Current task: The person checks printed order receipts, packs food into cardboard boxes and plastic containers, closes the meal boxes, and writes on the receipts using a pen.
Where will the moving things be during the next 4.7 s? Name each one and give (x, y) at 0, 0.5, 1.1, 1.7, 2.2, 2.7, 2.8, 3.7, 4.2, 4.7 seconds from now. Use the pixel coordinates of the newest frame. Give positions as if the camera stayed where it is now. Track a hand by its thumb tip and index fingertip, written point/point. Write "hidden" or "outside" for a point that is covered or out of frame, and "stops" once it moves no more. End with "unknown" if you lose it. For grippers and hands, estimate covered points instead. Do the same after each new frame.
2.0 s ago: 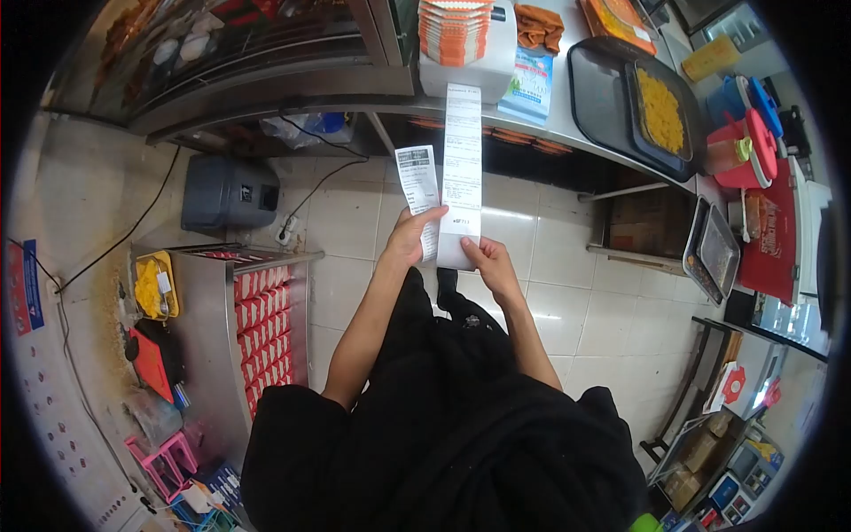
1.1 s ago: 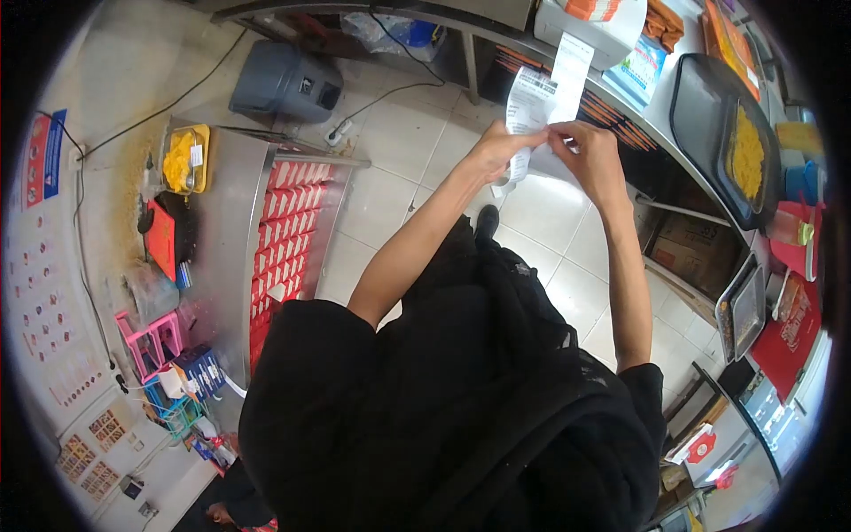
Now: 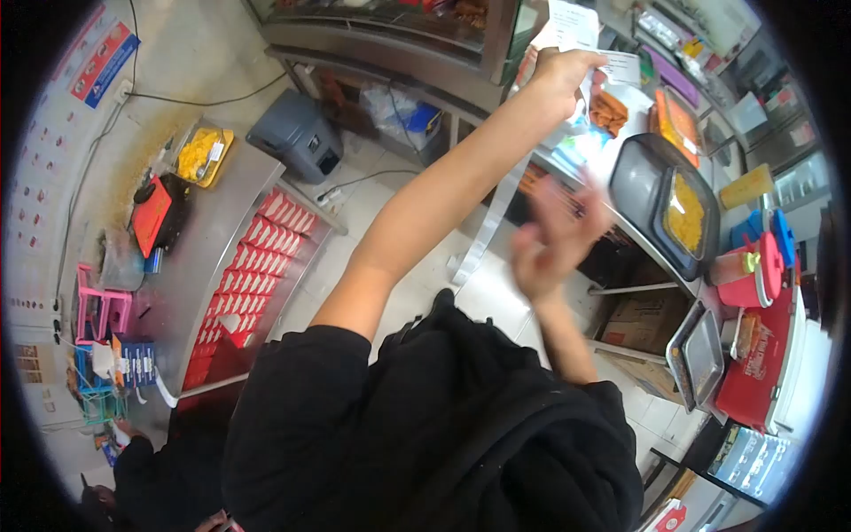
printed order receipt: (572, 33) (725, 208) (805, 387) hidden (807, 373) hidden hidden hidden (720, 407) (628, 213)
small white order sticker: (618, 66) (754, 241) hidden hidden hidden hidden hidden hidden (744, 378) (655, 223)
left hand: (605, 63)/(597, 56) (746, 235)/(736, 216) unknown
right hand: (519, 223)/(531, 184) (702, 415)/(732, 370) (726, 499)/(755, 477) unknown

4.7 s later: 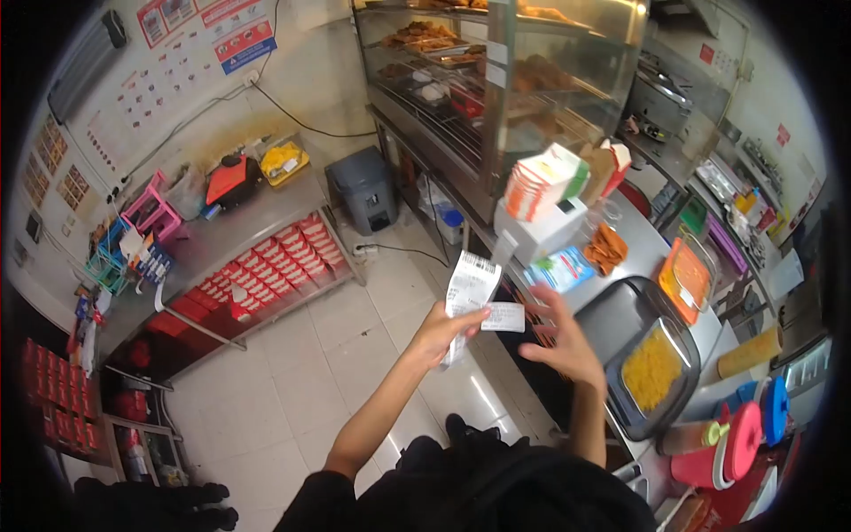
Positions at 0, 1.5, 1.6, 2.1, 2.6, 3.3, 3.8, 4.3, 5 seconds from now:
printed order receipt: (468, 295) (388, 100) (358, 116) (254, 175) (218, 212) (213, 207) (237, 200) stops
small white order sticker: (503, 317) (425, 95) (400, 108) (270, 153) (238, 162) (245, 193) (249, 198) (252, 197) hidden
red cardboard meal box: (468, 101) (410, 94) (378, 109) (273, 174) (247, 193) (241, 190) stops
left hand: (484, 308)/(481, 309) (403, 109)/(401, 113) (371, 124)/(369, 128) (265, 183)/(264, 186) (226, 215)/(227, 224) (227, 215)/(227, 215) (246, 211)/(240, 205) stops
right hand: (527, 348)/(543, 291) (409, 110)/(435, 111) (379, 126)/(407, 118) (288, 173)/(274, 155) (250, 174)/(244, 162) (253, 193)/(253, 190) (256, 201)/(253, 197) (258, 199)/(255, 196) (254, 191)/(255, 184)

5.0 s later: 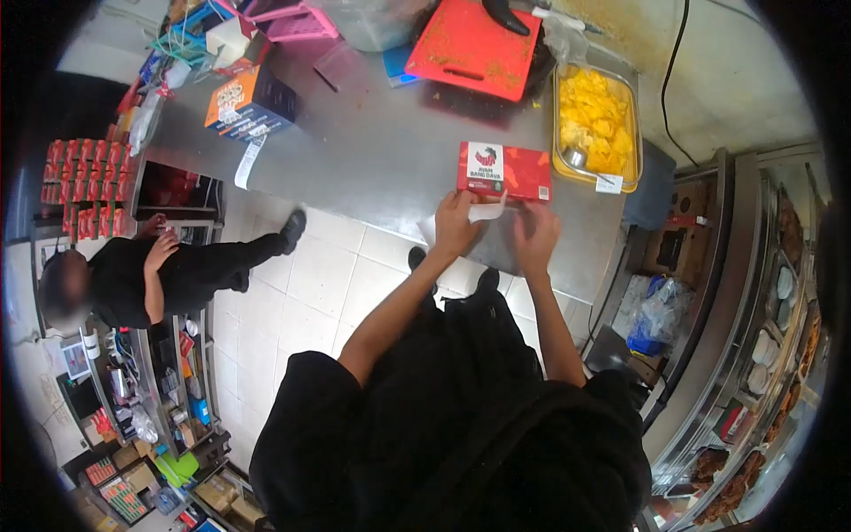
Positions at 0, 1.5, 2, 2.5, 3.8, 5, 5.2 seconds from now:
printed order receipt: (484, 210) (340, 163) (340, 163) (352, 175) stops
red cardboard meal box: (504, 173) (373, 105) (368, 98) (386, 106) (381, 119) stops
black pen: (326, 78) (321, 77) (305, 95) (309, 176) (377, 199) (417, 190) (416, 172)
left hand: (478, 211)/(472, 198) (325, 91)/(330, 82) (314, 103)/(314, 99) (352, 178)/(354, 166) (348, 200)/(346, 181) (346, 200)/(344, 182) (333, 161)/(322, 141)
right hand: (526, 212)/(538, 203) (420, 59)/(432, 60) (415, 54)/(422, 49) (418, 121)/(429, 127) (369, 190)/(372, 188) (410, 178)/(418, 191) (400, 142)/(411, 147)

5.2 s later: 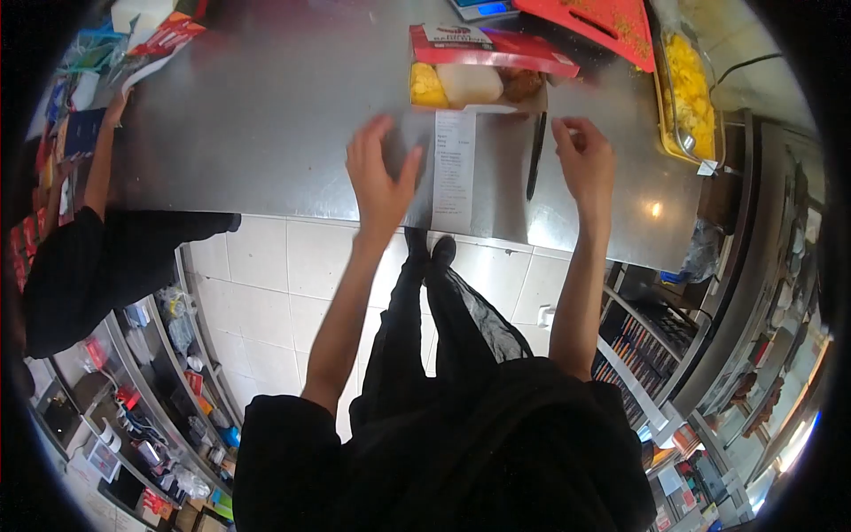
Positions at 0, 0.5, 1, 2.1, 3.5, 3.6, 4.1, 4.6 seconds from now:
red cardboard meal box: (481, 72) (482, 56) (483, 33) hidden (484, 30) (484, 28) (489, 53) (491, 54)
brown sauce packet: hidden hidden hidden hidden (531, 94) (507, 49) hidden hidden
left hand: (420, 151)/(395, 117) outside outside unknown
right hand: (550, 122)/(552, 127) (490, 46)/(486, 41) outside unknown

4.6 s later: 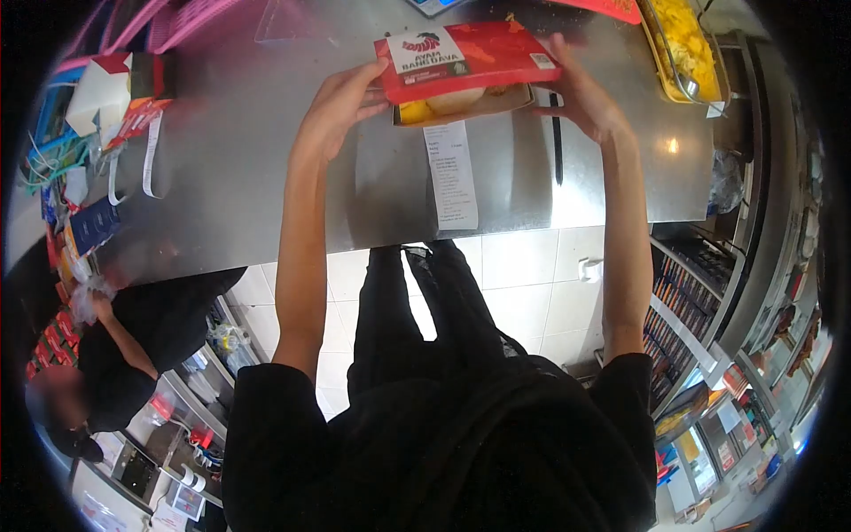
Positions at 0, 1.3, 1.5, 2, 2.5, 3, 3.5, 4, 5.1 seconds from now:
printed order receipt: (452, 176) (452, 176) (452, 176) (452, 176) (331, 129) (195, 93) (212, 104) stops
small white order sticker: hidden (463, 82) (465, 81) (467, 75) (433, 83) (177, 73) (191, 66) stops
red cardboard meal box: (465, 69) (449, 52) (448, 50) (450, 48) (401, 56) (164, 65) (197, 54) stops
black pen: (557, 140) (557, 140) (557, 140) (557, 140) (557, 140) (557, 140) (557, 140) (555, 127) (283, 71)
left hand: (380, 58)/(387, 70) (417, 93)/(420, 54) (459, 90)/(458, 59) (466, 59)/(458, 26) (358, 162)/(351, 136) (207, 102)/(202, 90) (164, 156)/(158, 153) (334, 357)/(323, 358) (204, 234)/(208, 237)
right hand: (546, 47)/(527, 52) (496, 92)/(483, 40) (498, 92)/(484, 42) (502, 94)/(486, 44) (450, 89)/(412, 17) (189, 78)/(161, 40) (213, 50)/(203, 21) (531, 127)/(567, 121) (271, 51)/(279, 69)

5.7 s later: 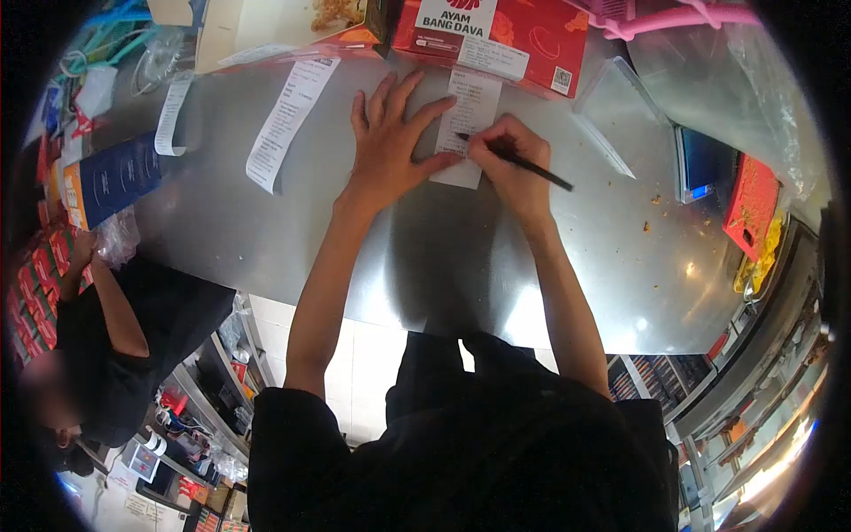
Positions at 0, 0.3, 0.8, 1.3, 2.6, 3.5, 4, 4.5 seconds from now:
black pen: (516, 160) (527, 164) (516, 194) (513, 200) (529, 202) (508, 152) hidden hidden
left hand: (454, 158)/(453, 103) (453, 164)/(451, 103) (450, 175)/(452, 103) unknown
right hand: (478, 137)/(486, 137) (483, 142)/(491, 141) (479, 176)/(489, 176) (474, 180)/(486, 181) (487, 180)/(498, 178) (507, 183)/(540, 188) (611, 335)/(613, 330) (587, 436)/(581, 432)

